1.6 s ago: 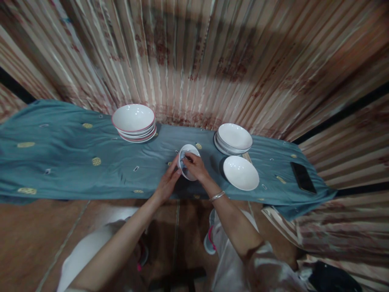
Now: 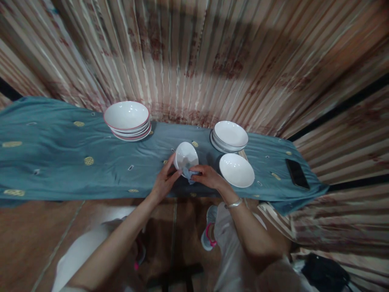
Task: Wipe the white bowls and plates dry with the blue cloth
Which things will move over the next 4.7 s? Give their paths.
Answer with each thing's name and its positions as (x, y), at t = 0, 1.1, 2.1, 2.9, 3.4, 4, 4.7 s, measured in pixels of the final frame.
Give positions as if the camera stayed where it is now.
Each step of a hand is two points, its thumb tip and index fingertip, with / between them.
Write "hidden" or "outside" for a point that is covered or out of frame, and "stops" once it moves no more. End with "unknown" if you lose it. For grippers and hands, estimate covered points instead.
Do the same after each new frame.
blue cloth: (188, 173) (184, 166) (180, 152) (171, 160) (177, 169) (182, 164) (180, 156)
left hand: (182, 170)/(175, 153) (171, 165)/(169, 153) stops
right hand: (191, 178)/(187, 175) (187, 174)/(183, 172) (183, 152)/(182, 148) (171, 163)/(168, 161) (174, 174)/(173, 176) (184, 170)/(182, 171) (179, 160)/(178, 158)

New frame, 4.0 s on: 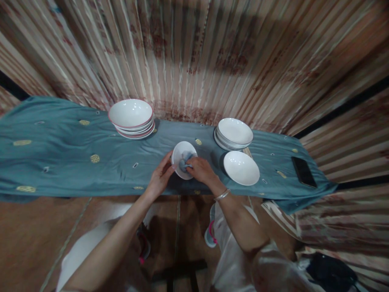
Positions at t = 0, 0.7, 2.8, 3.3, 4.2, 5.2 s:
white bowl with red flower pattern: (185, 160) (184, 160) hidden (174, 157) (174, 153) (170, 156)
blue cloth: (185, 161) (184, 153) (197, 157) (194, 159) (176, 155) (184, 152)
right hand: (187, 167)/(186, 168) (183, 157)/(181, 155) (201, 156)/(196, 159) (196, 157)/(192, 159) (172, 164)/(167, 150) (184, 143)/(178, 139)

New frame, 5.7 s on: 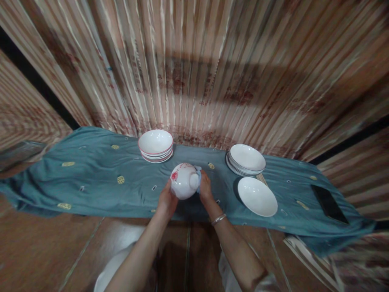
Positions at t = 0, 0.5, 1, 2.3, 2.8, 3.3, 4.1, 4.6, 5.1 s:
white bowl with red flower pattern: (185, 181) (184, 183) (182, 182) (183, 178) (190, 175) (193, 178) (197, 183) stops
blue cloth: (199, 178) (200, 181) (196, 180) (185, 186) (193, 183) (189, 181) (205, 172) (210, 177) (211, 178)
right hand: (201, 171)/(195, 168) (202, 174)/(195, 171) (195, 183)/(196, 174) (186, 198)/(183, 183) (185, 196)/(178, 183) (190, 189)/(184, 174) (208, 175)/(203, 165) (212, 171)/(204, 166) (211, 171)/(204, 169)

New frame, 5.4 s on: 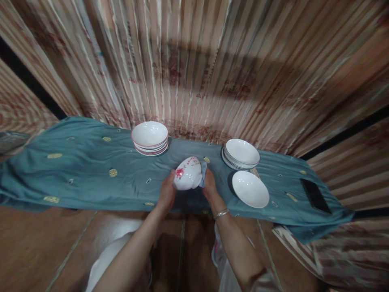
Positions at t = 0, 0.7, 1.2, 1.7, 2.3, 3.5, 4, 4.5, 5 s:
white bowl with red flower pattern: (188, 174) (183, 175) (180, 174) (179, 172) (178, 171) hidden (192, 173) stops
blue cloth: (204, 173) (200, 175) (194, 176) (188, 177) (179, 180) (185, 174) (194, 167) (204, 169) (206, 171)
left hand: (176, 169)/(182, 172) (169, 169)/(176, 165) (167, 168)/(174, 164) (168, 168)/(173, 162) (163, 167)/(177, 164) unknown
right hand: (202, 165)/(196, 165) (201, 168)/(195, 166) (193, 175)/(194, 170) (185, 185)/(192, 171) (180, 191)/(173, 178) (188, 184)/(182, 167) (197, 177)/(194, 159) (205, 172)/(202, 158) (207, 169)/(202, 160)

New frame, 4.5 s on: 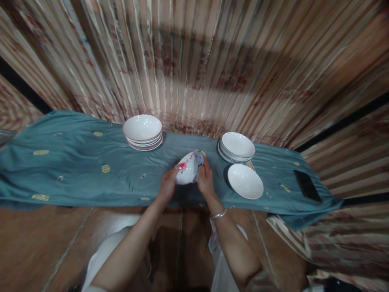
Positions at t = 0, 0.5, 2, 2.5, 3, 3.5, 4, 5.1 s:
white bowl with red flower pattern: (187, 168) (187, 168) (181, 167) (178, 167) (176, 166) (174, 167) (176, 167) (180, 166)
blue cloth: (199, 163) (202, 165) (196, 171) (191, 172) (186, 173) (180, 170) (184, 168) (189, 171)
left hand: (179, 165)/(185, 169) (178, 165)/(184, 169) (169, 162)/(176, 161) (165, 164)/(172, 158) (163, 164)/(171, 157) (163, 164)/(171, 157) (166, 162)/(171, 158) (170, 161)/(175, 161)
right hand: (200, 166)/(197, 152) (203, 163)/(197, 154) (198, 168)/(192, 166) (193, 168)/(190, 164) (181, 176)/(192, 164) (180, 177)/(183, 161) (185, 174)/(185, 160) (192, 174)/(186, 164)

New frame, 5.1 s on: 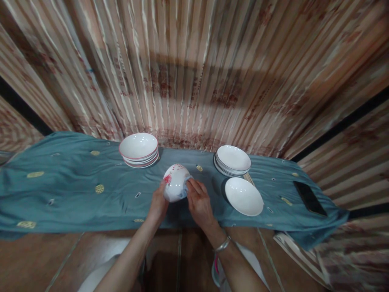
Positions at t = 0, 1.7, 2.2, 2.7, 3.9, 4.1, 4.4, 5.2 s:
white bowl with red flower pattern: (176, 182) (181, 182) (180, 183) (179, 184) (183, 186) (185, 188) (190, 191) (215, 186)
blue cloth: (185, 188) (187, 182) (194, 189) (193, 189) (200, 200) (204, 195) (207, 200) (237, 194)
left hand: (166, 178)/(171, 178) (172, 180)/(179, 182) unknown
right hand: (189, 191)/(182, 181) (191, 184)/(187, 176) (198, 181)/(194, 183) (195, 187)/(192, 186) (202, 194)/(198, 193) (206, 189)/(203, 192) (204, 193)/(204, 194) (236, 188)/(232, 190)

